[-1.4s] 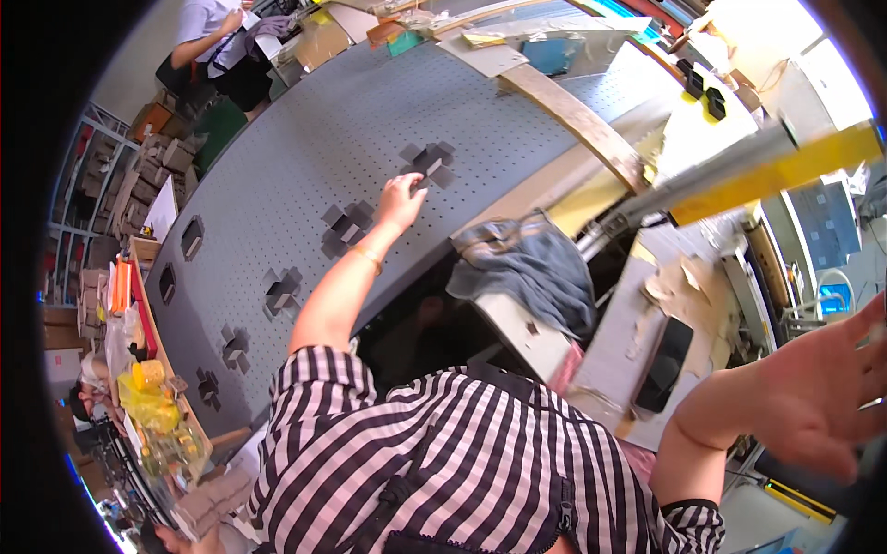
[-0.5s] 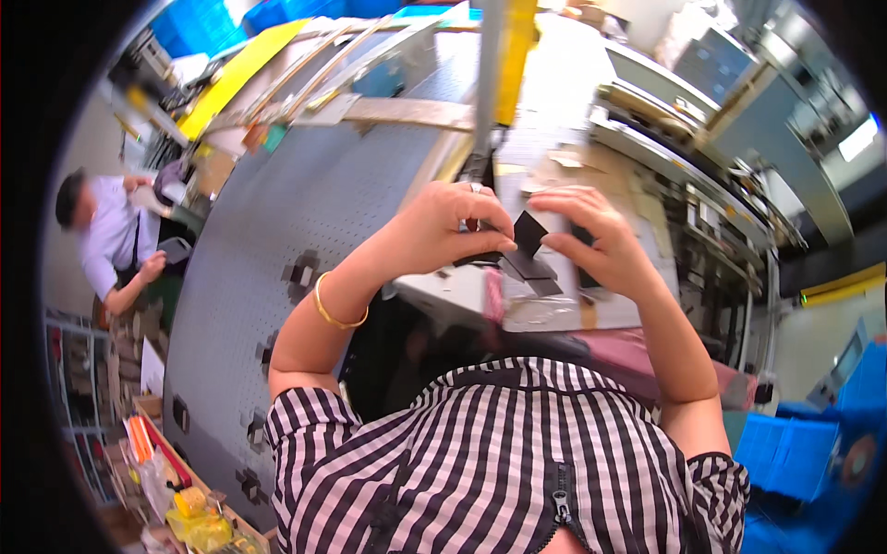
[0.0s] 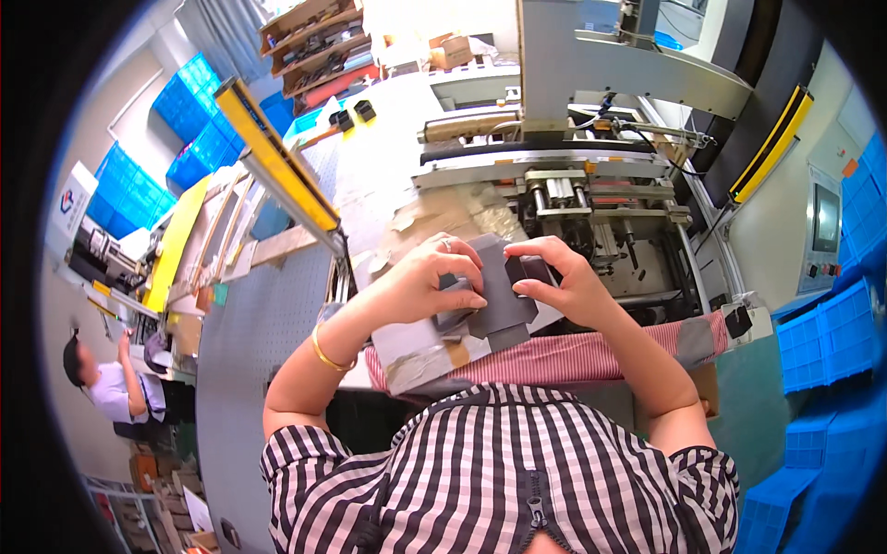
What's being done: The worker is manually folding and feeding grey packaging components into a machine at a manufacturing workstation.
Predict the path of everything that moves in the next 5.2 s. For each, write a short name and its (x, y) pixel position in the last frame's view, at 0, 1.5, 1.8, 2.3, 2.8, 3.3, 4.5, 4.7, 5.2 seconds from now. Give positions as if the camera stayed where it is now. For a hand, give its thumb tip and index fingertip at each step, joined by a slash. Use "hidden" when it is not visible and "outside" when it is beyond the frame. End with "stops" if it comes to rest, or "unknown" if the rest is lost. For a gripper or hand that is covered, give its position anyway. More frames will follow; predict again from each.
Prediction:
grey cross-shaped box blank: (254, 403) (254, 403) (273, 345) (278, 324) (286, 333) (491, 275) hidden hidden hidden
grey cross-shaped box blank: (269, 411) (269, 411) (269, 411) (269, 411) (269, 411) (269, 411) (269, 411) (269, 411) (284, 338)
left hand: (478, 310)/(477, 291) (310, 308)/(310, 307) (298, 350)/(286, 342) (304, 327)/(292, 318) (301, 334)/(302, 328) (460, 299)/(464, 284) (385, 254)/(383, 238) (293, 330)/(292, 331) (290, 341)/(291, 340)
right hand: (519, 288)/(512, 251) (451, 359)/(439, 357) (354, 403)/(346, 395) (352, 422)/(344, 411) (393, 365)/(374, 349) (509, 291)/(493, 255) (475, 343)/(466, 341) (411, 387)/(401, 383) (330, 423)/(328, 414)

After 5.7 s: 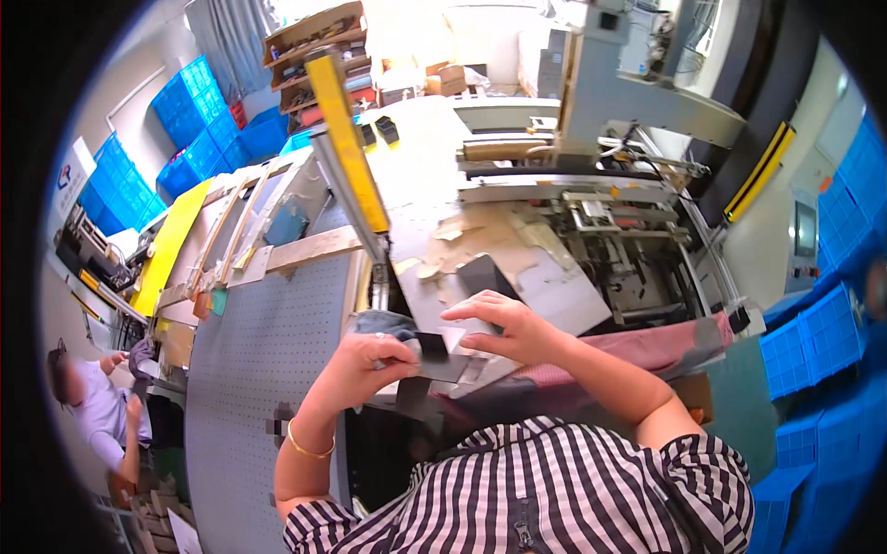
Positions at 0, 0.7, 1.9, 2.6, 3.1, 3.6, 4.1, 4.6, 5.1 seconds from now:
grey cross-shaped box blank: (430, 363) (632, 267) hidden hidden hidden hidden hidden hidden hidden
grey cross-shaped box blank: (281, 422) (281, 422) (281, 422) (297, 356) (377, 392) (587, 276) (617, 155) (605, 99) hidden
left hand: (412, 371)/(411, 366) (571, 307)/(575, 281) (463, 260)/(462, 251) (313, 353)/(312, 350) (425, 360)/(419, 353) (550, 304)/(546, 282) (575, 202)/(581, 170) (586, 112)/(572, 80) (365, 298)/(367, 295)
right hand: (465, 343)/(450, 318) (598, 298)/(595, 259) (545, 332)/(533, 331) (400, 424)/(386, 417) (464, 347)/(438, 327) (576, 297)/(570, 259) (602, 200)/(601, 162) (601, 102)/(602, 84) (519, 375)/(506, 376)

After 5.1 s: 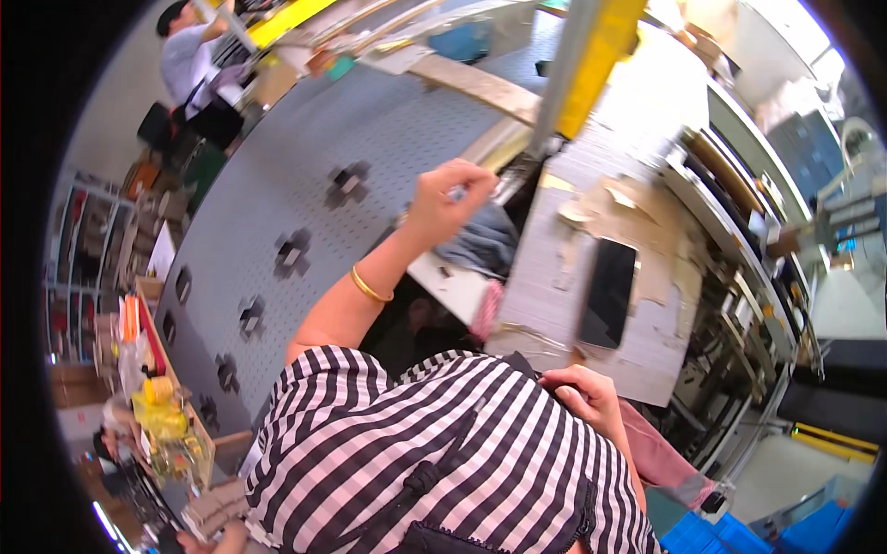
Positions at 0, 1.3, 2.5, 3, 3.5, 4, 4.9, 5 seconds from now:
grey cross-shaped box blank: (346, 183) (545, 427) (812, 235) hidden hidden hidden hidden hidden
grey cross-shaped box blank: (291, 252) (291, 252) (291, 252) (291, 252) (353, 178) (309, 274) (735, 364) (750, 348)
left hand: (488, 183)/(491, 181) (554, 381)/(565, 371) (808, 218)/(824, 190) (657, 276)/(674, 264) (366, 190)/(364, 177) (445, 230)/(451, 219) (679, 345)/(705, 331) (696, 335)/(726, 320)
right hand: (558, 388)/(548, 377) (571, 383)/(577, 349) (817, 228)/(828, 212) (631, 368)/(623, 357) (447, 332)/(441, 313) (518, 257)/(512, 230) (697, 364)/(732, 335) (714, 354)/(747, 328)

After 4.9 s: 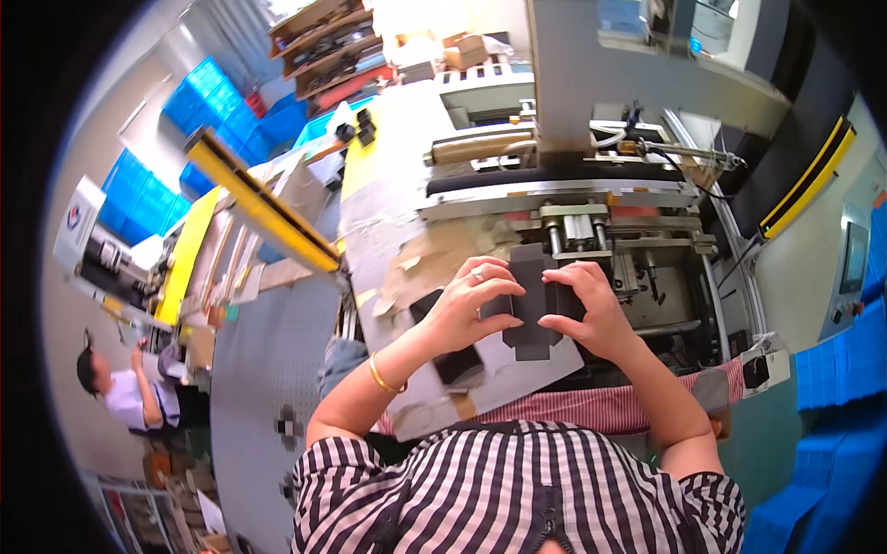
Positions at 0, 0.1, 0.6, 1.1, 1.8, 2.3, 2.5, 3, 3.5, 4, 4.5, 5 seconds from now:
grey cross-shaped box blank: (529, 302) (537, 275) (565, 97) hidden hidden hidden hidden hidden hidden hidden hidden hidden
grey cross-shaped box blank: (288, 427) (288, 427) (288, 427) (288, 427) (295, 386) (331, 439) (404, 462) (535, 342) (561, 166) (557, 107) hidden hidden
grey cross-shaped box blank: (288, 488) (288, 488) (288, 488) (288, 488) (288, 488) (288, 488) (288, 488) (288, 488) (288, 488) (288, 488) (288, 488) (302, 380)
left hand: (514, 324)/(518, 294) (523, 302)/(527, 268) (546, 103)/(536, 68) (459, 279)/(459, 246) (303, 384)/(302, 383) (342, 431)/(343, 423) (403, 447)/(409, 437) (515, 359)/(521, 328) (539, 158)/(536, 121) (547, 150)/(532, 107) (300, 374)/(296, 370) (305, 378)/(306, 375)
right hand: (545, 321)/(549, 269) (554, 298)/(559, 248) (573, 97)/(573, 78) (516, 330)/(505, 326) (350, 458)/(346, 446) (377, 415)/(354, 390) (444, 437)/(426, 417) (546, 356)/(551, 299) (575, 151)/(575, 124) (591, 129)/(579, 120) (412, 455)/(401, 446) (348, 472)/(343, 463)

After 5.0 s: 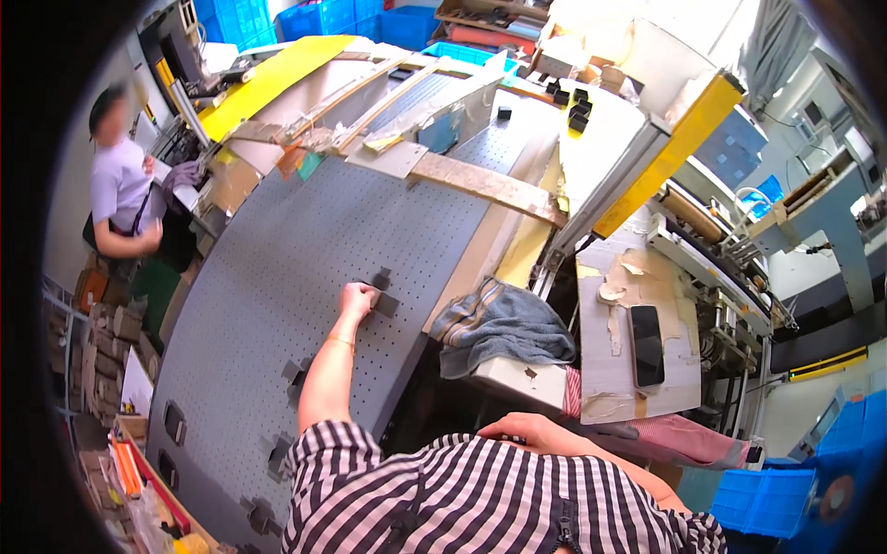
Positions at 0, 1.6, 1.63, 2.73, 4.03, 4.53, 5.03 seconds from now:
grey cross-shaped box blank: (374, 294) (790, 277) (788, 271) hidden hidden hidden hidden
grey cross-shaped box blank: (297, 375) hidden hidden (339, 308) (723, 394) (758, 301) (759, 239)
left hand: (374, 292)/(375, 289) (742, 254)/(748, 230) (747, 241)/(749, 215) (352, 318)/(341, 303) (690, 393)/(696, 381) (734, 298)/(744, 278) (761, 236)/(770, 196)
right hand: (499, 445)/(484, 431) (756, 262)/(759, 243) (760, 248)/(760, 232) (535, 429)/(521, 416) (703, 390)/(711, 361) (748, 304)/(758, 281) (791, 232)/(794, 219)

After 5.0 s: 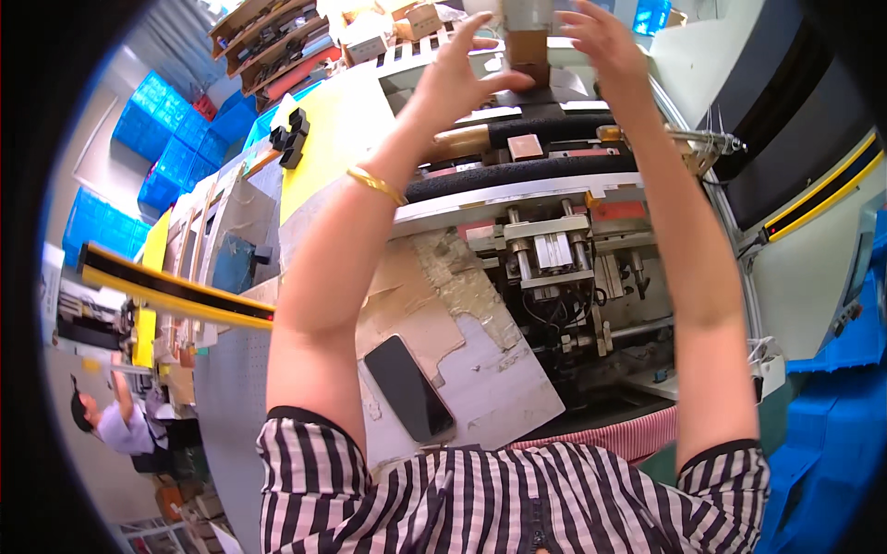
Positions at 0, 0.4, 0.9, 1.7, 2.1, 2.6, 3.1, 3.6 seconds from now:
grey cross-shaped box blank: (277, 485) (277, 485) (278, 424) outside (489, 485) (542, 220) (529, 84) hidden
left hand: (525, 86)/(489, 17) (323, 376)/(325, 373) (293, 421)/(284, 416) (387, 509)/(391, 502) (470, 457)/(469, 436) (507, 224)/(504, 177) (527, 96)/(483, 17) (282, 393)/(283, 391)
right hand: (578, 28)/(575, 4) (451, 460)/(440, 451) (343, 505)/(334, 497) (432, 494)/(406, 476) (510, 434)/(497, 396) (555, 218)/(556, 158) (581, 39)/(569, 17) (419, 486)/(410, 478)

